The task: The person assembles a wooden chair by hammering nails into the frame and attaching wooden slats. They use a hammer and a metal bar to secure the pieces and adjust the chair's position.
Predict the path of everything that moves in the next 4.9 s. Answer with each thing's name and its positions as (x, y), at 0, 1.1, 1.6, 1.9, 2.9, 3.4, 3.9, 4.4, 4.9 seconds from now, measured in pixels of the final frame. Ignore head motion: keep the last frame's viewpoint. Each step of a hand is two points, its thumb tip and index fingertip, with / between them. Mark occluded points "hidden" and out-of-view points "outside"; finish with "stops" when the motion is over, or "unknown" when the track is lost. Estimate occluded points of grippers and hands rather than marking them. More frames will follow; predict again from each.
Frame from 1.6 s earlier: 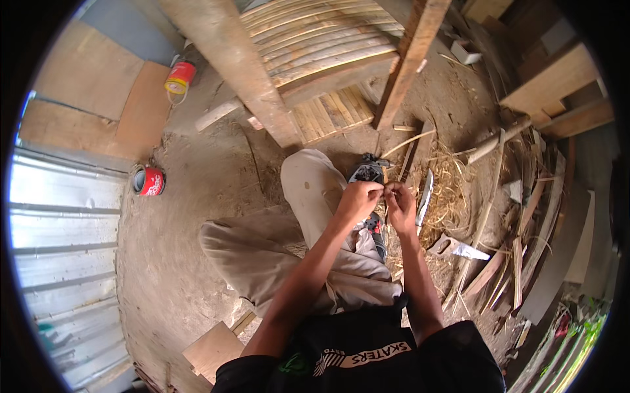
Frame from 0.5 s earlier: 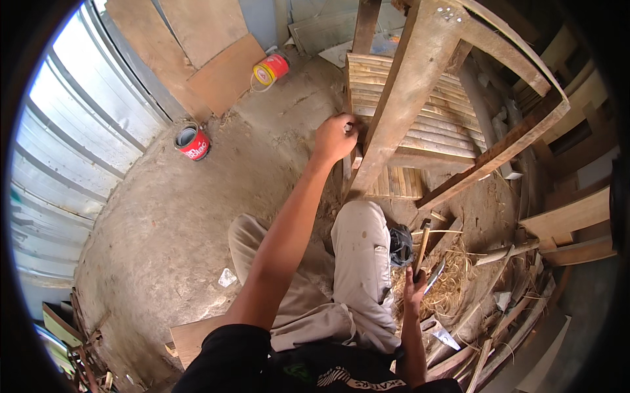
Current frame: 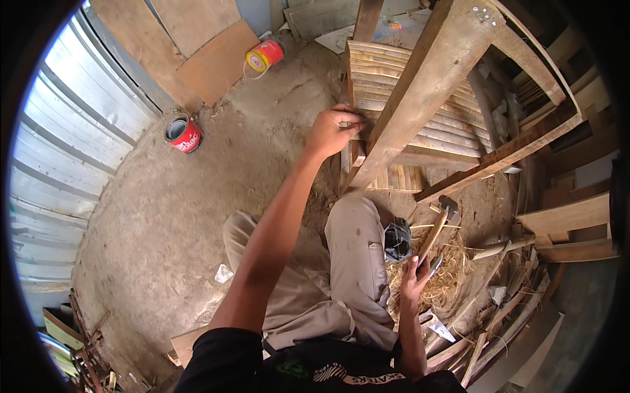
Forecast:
claw hammer with wooden handle: (434, 232) (379, 147) (383, 141) (387, 139) (384, 139) (380, 146) (386, 149) (376, 150) (379, 145)
right hand: (415, 256)/(412, 260) (376, 207)/(393, 169) (376, 206)/(395, 168) (381, 203)/(400, 165) (379, 200)/(399, 166) (372, 203)/(392, 168) (377, 215)/(399, 180) (373, 206)/(389, 174) (373, 203)/(391, 172)

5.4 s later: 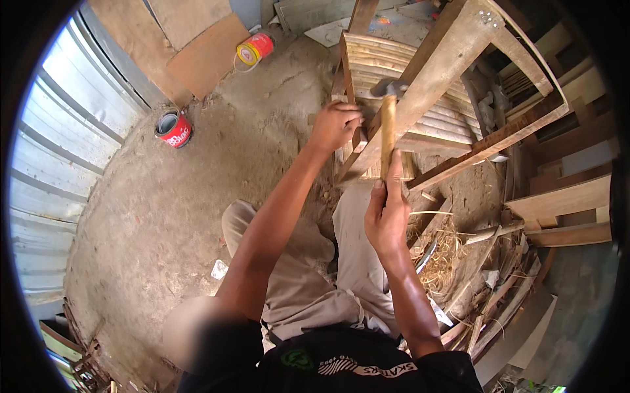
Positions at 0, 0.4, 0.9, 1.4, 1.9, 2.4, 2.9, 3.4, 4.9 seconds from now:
claw hammer with wooden handle: (388, 126) (376, 138) (380, 133) (391, 128) (378, 139) (392, 152) (391, 156) (376, 161) (404, 161)
long bamboo slat: (409, 135) (410, 135) (410, 135) (411, 135) (409, 135) (419, 137) (420, 132) (362, 121) (364, 124)
left hand: (359, 118)/(361, 115) (360, 118)/(361, 114) (361, 119)/(361, 115) (354, 117)/(357, 114) (352, 113)/(350, 106) (351, 112)/(352, 106) (347, 107)/(351, 102) (346, 107)/(334, 120) (343, 118)/(339, 122)
right hand: (384, 183)/(405, 153) (380, 183)/(396, 151) (381, 184)/(397, 153) (384, 187)/(403, 157) (377, 190)/(393, 161) (376, 195)/(399, 173) (370, 200)/(386, 184) (367, 193)/(367, 190) (377, 192)/(372, 196)

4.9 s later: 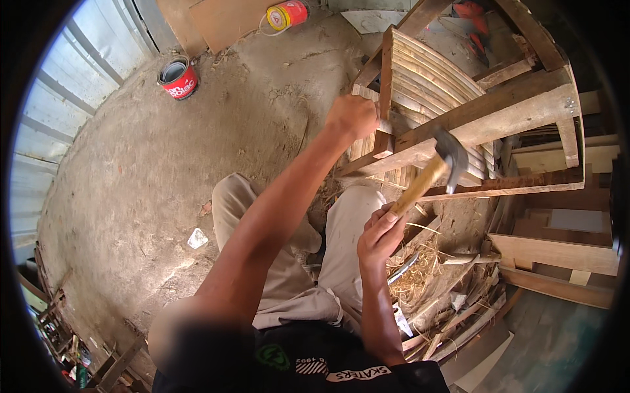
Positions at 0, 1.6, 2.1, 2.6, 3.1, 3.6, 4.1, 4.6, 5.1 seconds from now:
claw hammer with wooden handle: (423, 183) (418, 189) (416, 146) (389, 156) (475, 206) (476, 175) (411, 247) (395, 265) (393, 268)
long bamboo slat: (388, 128) (384, 129) (382, 124) (419, 136) stops
left hand: (370, 117)/(363, 119) (368, 117)/(359, 121) (366, 107)/(356, 111) (363, 100)/(350, 106) (392, 150)/(386, 116) (389, 164)/(382, 126) (390, 170)/(388, 146) (382, 209)/(386, 197) (373, 211)/(377, 204)
right hand: (389, 207)/(381, 207) (388, 206)/(384, 211) (396, 195)/(387, 202) (379, 193)/(377, 197) (439, 238)/(421, 235) (448, 206)/(429, 210) (399, 262)/(391, 266) (381, 261)/(388, 261) (369, 232)/(369, 229)

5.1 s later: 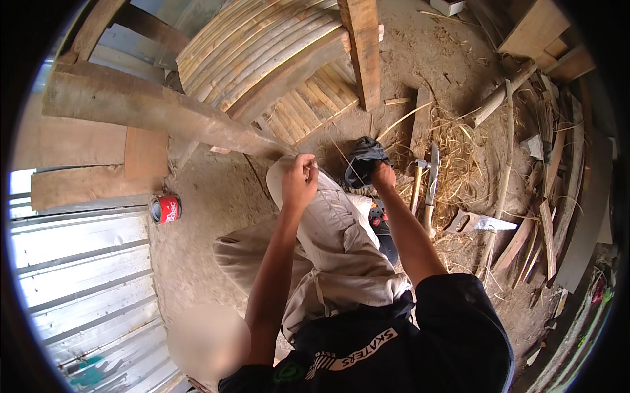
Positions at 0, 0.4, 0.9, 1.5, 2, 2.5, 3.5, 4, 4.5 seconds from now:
claw hammer with wooden handle: (417, 185) (417, 185) (417, 185) (417, 185) (419, 187) (424, 185) (296, 102) (231, 66) (225, 73)
small metal nail: hidden hidden hidden (388, 183) (274, 149) (243, 137) (288, 142) (260, 115) (238, 95)
left hand: (315, 166)/(312, 157) (317, 165)/(313, 156) (317, 165)/(314, 157) (385, 181)/(384, 174) (273, 150)/(272, 141) (240, 139)/(240, 134) (290, 151)/(280, 137) (213, 91)/(213, 87) (234, 96)/(232, 84)
right hand: (374, 167)/(374, 165) (370, 168)/(374, 164) (382, 165)/(383, 164) (393, 177)/(382, 178) (421, 190)/(436, 187) (412, 189)/(417, 192) (293, 130)/(297, 137) (243, 86)/(245, 85) (241, 93)/(241, 92)

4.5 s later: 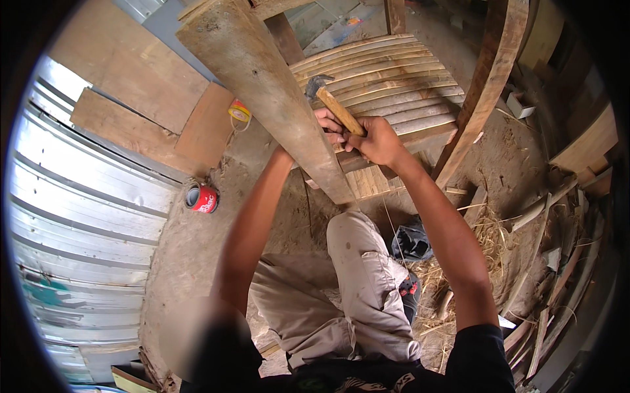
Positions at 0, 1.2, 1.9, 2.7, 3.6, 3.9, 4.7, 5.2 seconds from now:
claw hammer with wooden handle: (340, 112) (381, 139) (373, 142) (372, 145) (370, 152) (380, 133) (371, 144) (408, 188)
long bamboo slat: (341, 146) (354, 141) (355, 141) (356, 141) (351, 142) (353, 140) (354, 137) (364, 134)
left hand: (342, 138)/(342, 126) (347, 143)/(342, 139) (341, 139)/(341, 138) (339, 134)/(343, 130) (298, 150)/(290, 144) (298, 148)/(295, 153) (299, 149)/(296, 154) (295, 147)/(293, 159)
right hand: (349, 139)/(347, 138) (387, 166)/(395, 172) (378, 175)/(385, 174) (378, 176)/(388, 181) (375, 168)/(388, 171) (385, 150)/(392, 153) (371, 172)/(383, 172) (398, 209)/(393, 230)

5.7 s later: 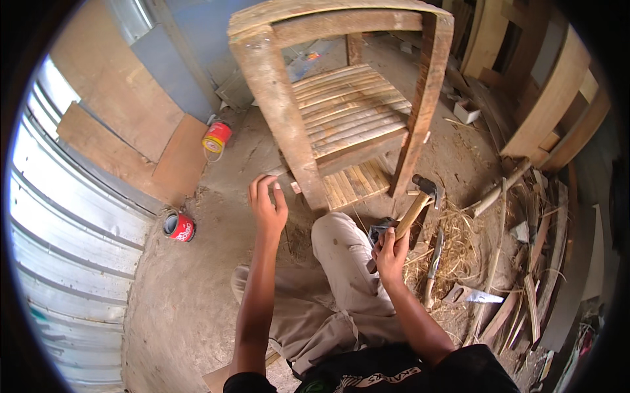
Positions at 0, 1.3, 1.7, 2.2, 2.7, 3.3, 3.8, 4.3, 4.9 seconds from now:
claw hammer with wooden handle: (411, 215) (424, 245) stops
left hand: (284, 183)/(281, 176) (380, 162)/(384, 132) (387, 168)/(385, 133) (387, 169)/(386, 132) (378, 163)/(384, 132) (383, 167)/(385, 134) unknown
right hand: (390, 226)/(389, 227) (401, 249)/(405, 243) (387, 250)/(388, 249) (398, 242)/(398, 241) (403, 238)/(405, 239) (392, 248)/(392, 252) (391, 245)/(391, 243) (390, 245)/(393, 246) (406, 240)/(406, 243)

